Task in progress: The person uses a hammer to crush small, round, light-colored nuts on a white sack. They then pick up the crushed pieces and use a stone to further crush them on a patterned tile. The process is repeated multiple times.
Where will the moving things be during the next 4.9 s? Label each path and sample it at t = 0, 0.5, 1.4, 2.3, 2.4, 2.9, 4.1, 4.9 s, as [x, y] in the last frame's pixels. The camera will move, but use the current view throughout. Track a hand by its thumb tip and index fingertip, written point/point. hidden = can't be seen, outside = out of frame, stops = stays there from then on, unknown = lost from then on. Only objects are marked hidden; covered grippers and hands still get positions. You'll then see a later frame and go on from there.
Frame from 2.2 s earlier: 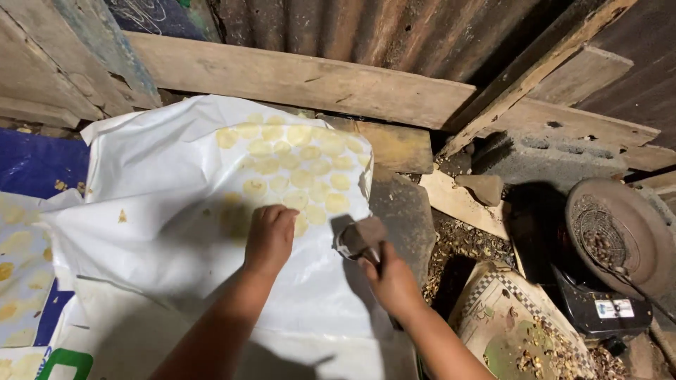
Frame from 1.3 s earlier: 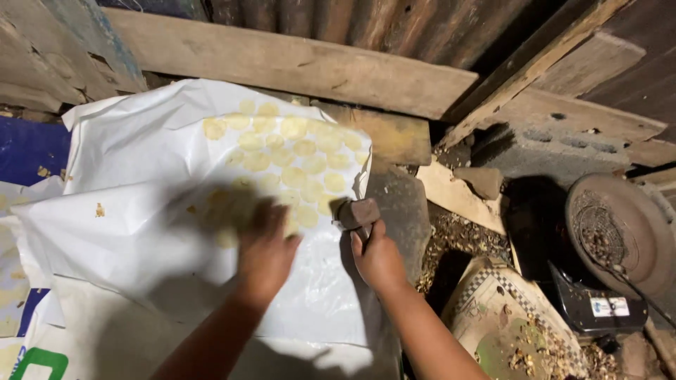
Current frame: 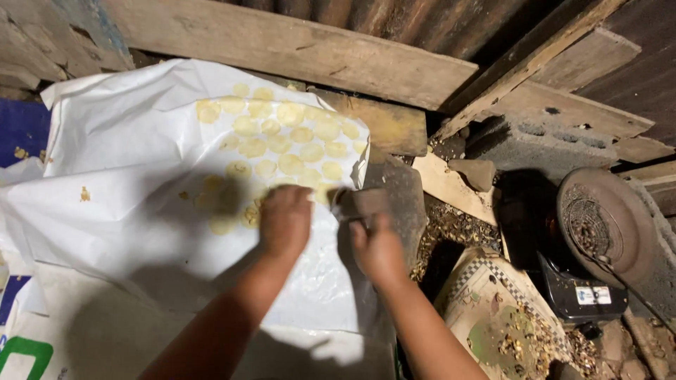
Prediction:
metal hammer with brown handle: [364, 206] [355, 201] [338, 204] [335, 205] [347, 246] [345, 258] [339, 210] [331, 185]
white plastic sheet with flattened yellow chips: [203, 190] [203, 190] [200, 185] [190, 193] [193, 188] [191, 187] [178, 193] [178, 193]
left hand: [310, 204]/[312, 192] [289, 206]/[292, 203] [187, 146]/[194, 138] [177, 169]/[187, 168] [188, 160]/[188, 160] [183, 156]/[183, 171] [271, 207]/[260, 180] [262, 212]/[264, 197]
right hand: [355, 227]/[373, 225] [351, 220]/[372, 210] [331, 225]/[355, 222] [333, 236]/[353, 227] [343, 272]/[366, 268] [343, 284]/[361, 261] [331, 232]/[353, 229] [327, 212]/[347, 204]

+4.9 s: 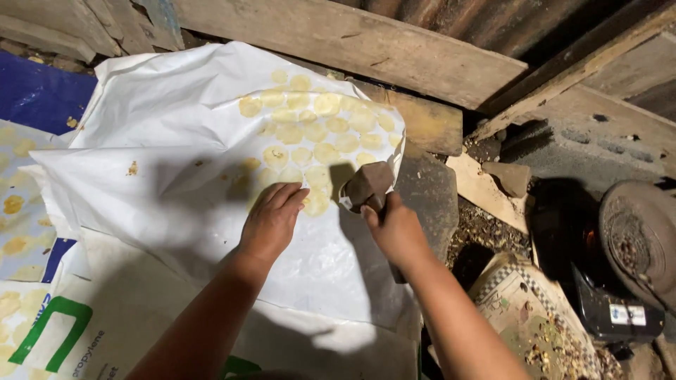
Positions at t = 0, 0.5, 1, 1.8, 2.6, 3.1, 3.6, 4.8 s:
metal hammer with brown handle: [372, 187] [384, 248] [380, 241] [364, 188] [391, 218] [376, 199] [359, 223] [393, 227]
left hand: [303, 205]/[307, 191] [304, 195]/[312, 174] [320, 202]/[318, 199] [308, 195]/[308, 190] [313, 212]/[309, 209] [297, 196]/[299, 185] [312, 199]/[304, 180] [304, 201]/[307, 196]
right hand: [366, 212]/[384, 207] [377, 271]/[397, 270] [378, 267]/[389, 265] [357, 213]/[377, 213] [360, 241]/[381, 247] [362, 225]/[388, 226] [353, 247]/[373, 240] [386, 248]/[406, 244]

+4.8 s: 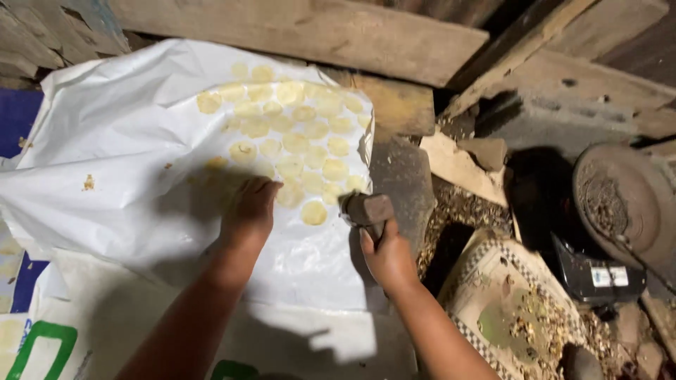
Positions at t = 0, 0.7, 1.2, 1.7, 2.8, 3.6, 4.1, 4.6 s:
metal hammer with brown handle: [372, 211] [366, 205] [391, 174] [372, 195] [356, 205] [348, 217] [341, 213] [358, 204]
left hand: [276, 193]/[280, 187] [296, 195]/[302, 178] [263, 191]/[263, 183] [328, 223]/[333, 220] [220, 214]/[220, 209] [267, 193]/[267, 182] [252, 206]/[254, 188] [280, 223]/[276, 202]
right hand: [366, 233]/[387, 227] [359, 228]/[383, 221] [376, 202]/[400, 199] [363, 217]/[383, 216] [346, 228]/[370, 228] [342, 242]/[364, 235] [331, 236]/[355, 228] [332, 237]/[336, 242]

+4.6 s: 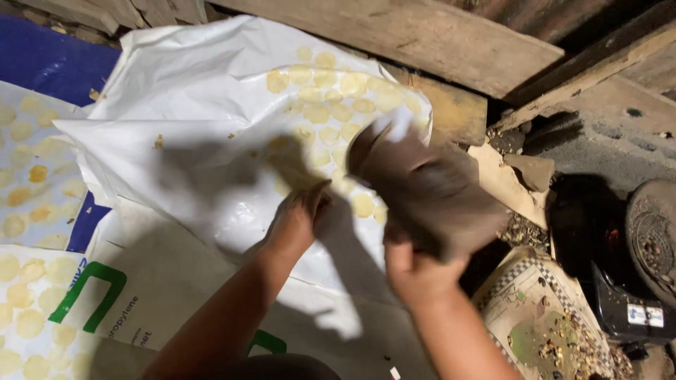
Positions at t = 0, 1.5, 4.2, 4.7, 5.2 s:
metal hammer with brown handle: [425, 195] [350, 192] stops
left hand: [326, 206]/[325, 186] [294, 177]/[291, 151] unknown
right hand: [394, 223]/[397, 229] [344, 220]/[364, 214] [649, 258]/[653, 260] [613, 241]/[612, 237] [667, 244]/[669, 240]

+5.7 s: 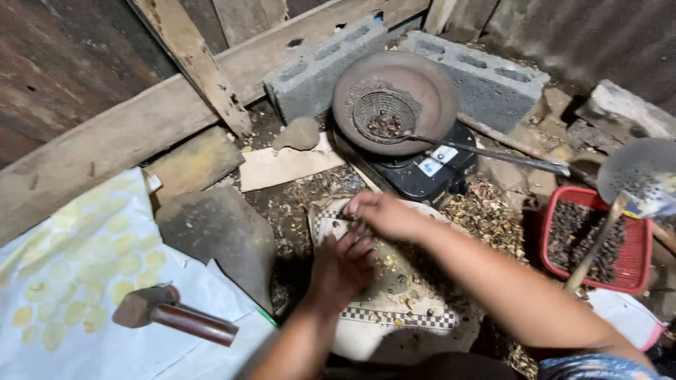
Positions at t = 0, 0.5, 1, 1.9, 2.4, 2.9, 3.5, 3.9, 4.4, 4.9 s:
rounded dark gray stone: hidden [425, 275] [396, 288] [382, 294] [377, 278] [360, 291] [362, 287] [349, 299] [359, 276] [363, 279]
handful of roasted nuts: [353, 216] [352, 293] [353, 298] [352, 301] [346, 294] [343, 300] [343, 306] [334, 304] [342, 301] [354, 295]
left hand: [334, 233]/[356, 229] [373, 298]/[374, 291] [374, 301]/[369, 295] [367, 300]/[361, 292] [355, 294]/[355, 286] [356, 303]/[350, 283] [347, 295]/[345, 293] [346, 301]/[342, 284] [336, 294]/[337, 289] [354, 285]/[346, 282]
right hand: [354, 213]/[347, 218] [423, 304]/[422, 282] [399, 308]/[398, 278] [383, 308]/[384, 281] [377, 289]/[378, 267] [364, 306]/[360, 281] [362, 301]/[363, 281] [354, 312]/[344, 290] [361, 285]/[362, 262] [369, 293]/[367, 270]

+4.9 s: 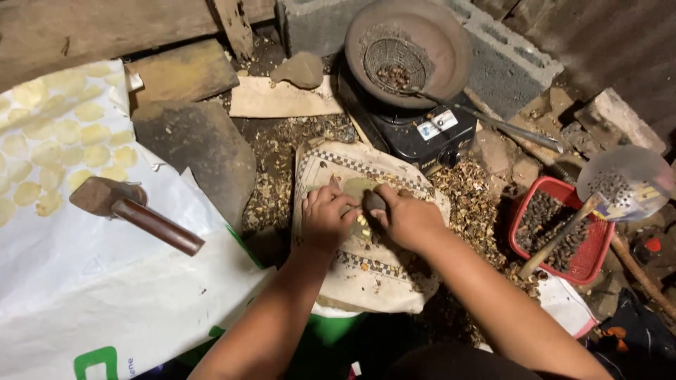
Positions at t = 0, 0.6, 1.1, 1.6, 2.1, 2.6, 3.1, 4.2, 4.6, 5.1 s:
rounded dark gray stone: [374, 202] [360, 205] [353, 203] [354, 212] [360, 198] [359, 200] [352, 207] [380, 185] [410, 190] [410, 190]
handful of roasted nuts: [358, 218] hidden hidden hidden hidden [373, 233] stops
left hand: [359, 211]/[352, 206] [338, 212]/[339, 209] [336, 214]/[340, 205] [344, 211]/[341, 207] [334, 217]/[336, 207] [335, 217]/[331, 197] [335, 222]/[325, 197] [331, 225]/[327, 200] [331, 225]/[329, 200] [358, 227]/[367, 223]
right hand: [378, 214]/[380, 195] [365, 222]/[365, 204] [357, 217]/[356, 196] [359, 227]/[358, 207] [360, 209]/[368, 191] [360, 208]/[365, 193] [362, 216]/[352, 199] [380, 198]/[380, 174] [352, 217]/[354, 217] [407, 217]/[408, 213]

